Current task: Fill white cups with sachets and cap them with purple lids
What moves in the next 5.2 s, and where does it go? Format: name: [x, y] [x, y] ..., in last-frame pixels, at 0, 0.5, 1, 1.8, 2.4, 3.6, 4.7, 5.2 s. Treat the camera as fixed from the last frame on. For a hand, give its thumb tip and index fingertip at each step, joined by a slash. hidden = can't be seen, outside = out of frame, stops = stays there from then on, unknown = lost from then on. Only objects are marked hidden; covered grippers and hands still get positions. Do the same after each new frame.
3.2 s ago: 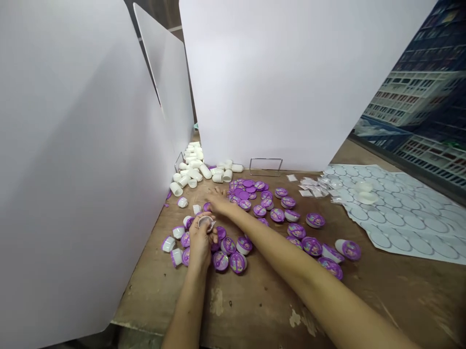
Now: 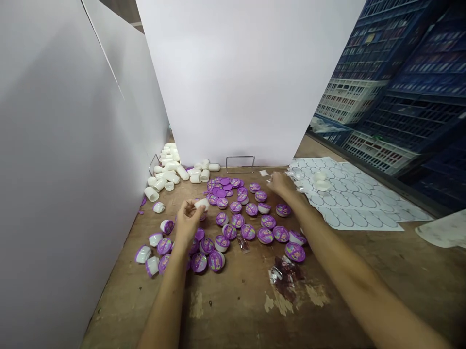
white cup: [202, 205] [219, 224] [211, 233] [181, 240] [181, 240] [217, 228] hidden hidden
white sachet: hidden [225, 230] [216, 232] hidden hidden hidden hidden hidden
purple lid: hidden hidden hidden hidden [197, 229] [215, 222] hidden hidden
left hand: [206, 205]/[199, 206] [221, 219]/[222, 213] [219, 231]/[213, 224] [189, 232]/[188, 229] [187, 233]/[182, 228] [218, 222]/[214, 222] [176, 197]/[173, 195] [181, 184]/[176, 186]

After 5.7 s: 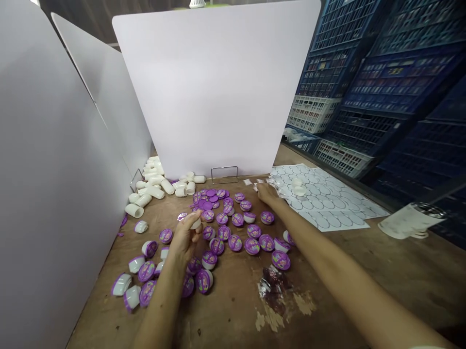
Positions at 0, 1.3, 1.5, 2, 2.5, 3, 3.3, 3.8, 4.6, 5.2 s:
white cup: [195, 223] [211, 252] [204, 253] [194, 248] [182, 249] [189, 250] [183, 250] [199, 256] [225, 266] [232, 275]
brown foil sachet: hidden [261, 278] [259, 278] [195, 247] [181, 248] hidden hidden hidden hidden hidden
purple lid: hidden hidden hidden hidden hidden [200, 207] [190, 210] [198, 250] [232, 266] [232, 272]
left hand: [200, 211]/[200, 214] [212, 246]/[216, 242] [209, 251]/[210, 243] [194, 238]/[198, 236] [188, 245]/[188, 239] [191, 243]/[190, 238] [189, 247]/[184, 238] [196, 246]/[194, 236] [201, 244]/[203, 239] unknown
right hand: [260, 191]/[258, 190] [272, 281]/[262, 277] [267, 275]/[261, 277] [202, 233]/[194, 233] [207, 203]/[208, 202] [202, 209]/[202, 207] [192, 211]/[187, 210] [202, 260]/[188, 247] [227, 275]/[222, 261] [232, 279]/[224, 260]

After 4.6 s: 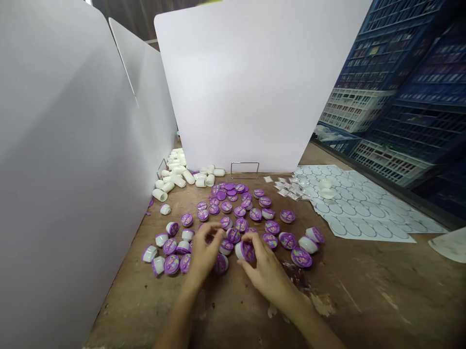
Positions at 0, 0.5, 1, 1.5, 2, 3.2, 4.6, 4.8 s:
white cup: [242, 251] [247, 261] stops
purple lid: hidden hidden hidden hidden [216, 210] [215, 217] [226, 229] [225, 229]
right hand: [243, 259]/[240, 245] [247, 265]/[241, 247] [223, 204]/[221, 202] [216, 216]/[212, 218] [224, 203]/[220, 205] [226, 202]/[226, 201] [231, 228]/[235, 232] [230, 228]/[234, 233]

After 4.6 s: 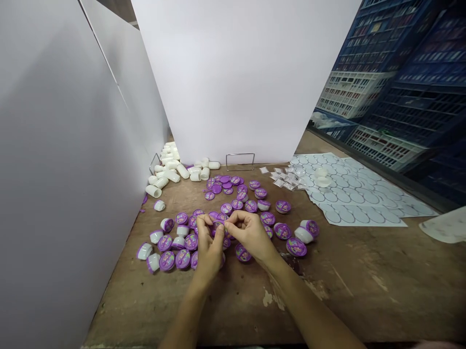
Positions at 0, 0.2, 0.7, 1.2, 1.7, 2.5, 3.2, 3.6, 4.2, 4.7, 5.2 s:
purple lid: [219, 225] [219, 225] [213, 219] [214, 227] [219, 230] [209, 214] [203, 205] stops
purple lid: hidden hidden [211, 230] hidden hidden [212, 218] stops
white cup: hidden hidden hidden hidden hidden hidden [197, 177] [176, 185] [178, 180] [174, 189] [211, 209]
white cup: hidden hidden hidden hidden hidden hidden hidden [193, 175] [184, 178] [195, 191] hidden
left hand: [222, 224]/[212, 226] [222, 224]/[211, 229] [216, 224]/[209, 219] [220, 228]/[219, 232] [223, 230]/[225, 235] [163, 203]/[158, 199] [200, 182]/[199, 176] [184, 184]/[183, 179] [178, 179]/[182, 181] [170, 178]/[175, 188] [210, 199]/[214, 199]
right hand: [224, 224]/[228, 228] [223, 225]/[226, 229] [218, 225]/[220, 228] [218, 228]/[220, 230] [222, 232]/[225, 235] [214, 198]/[211, 198] [213, 186]/[208, 184] [189, 178]/[190, 173] [183, 176]/[180, 179] [204, 177]/[205, 174] unknown

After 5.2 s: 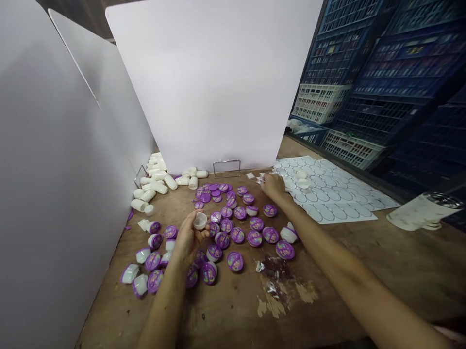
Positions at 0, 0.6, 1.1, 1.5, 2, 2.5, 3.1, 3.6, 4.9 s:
purple lid: [193, 217] [193, 217] [193, 217] [190, 219] [184, 244] [194, 241] [199, 234] [205, 235] [234, 289]
white cup: [199, 221] [207, 244] [199, 251] [168, 254] [175, 248] [193, 250] [199, 242] [206, 243] [234, 291]
brown foil sachet: [260, 266] [263, 268] [199, 249] [168, 254] hidden hidden hidden hidden hidden
left hand: [198, 211]/[202, 211] [213, 235]/[211, 232] [203, 241]/[208, 238] [171, 244]/[170, 241] [181, 241]/[182, 239] [188, 241]/[194, 228] [200, 240]/[199, 239] [207, 239]/[206, 239] [152, 225]/[144, 223]

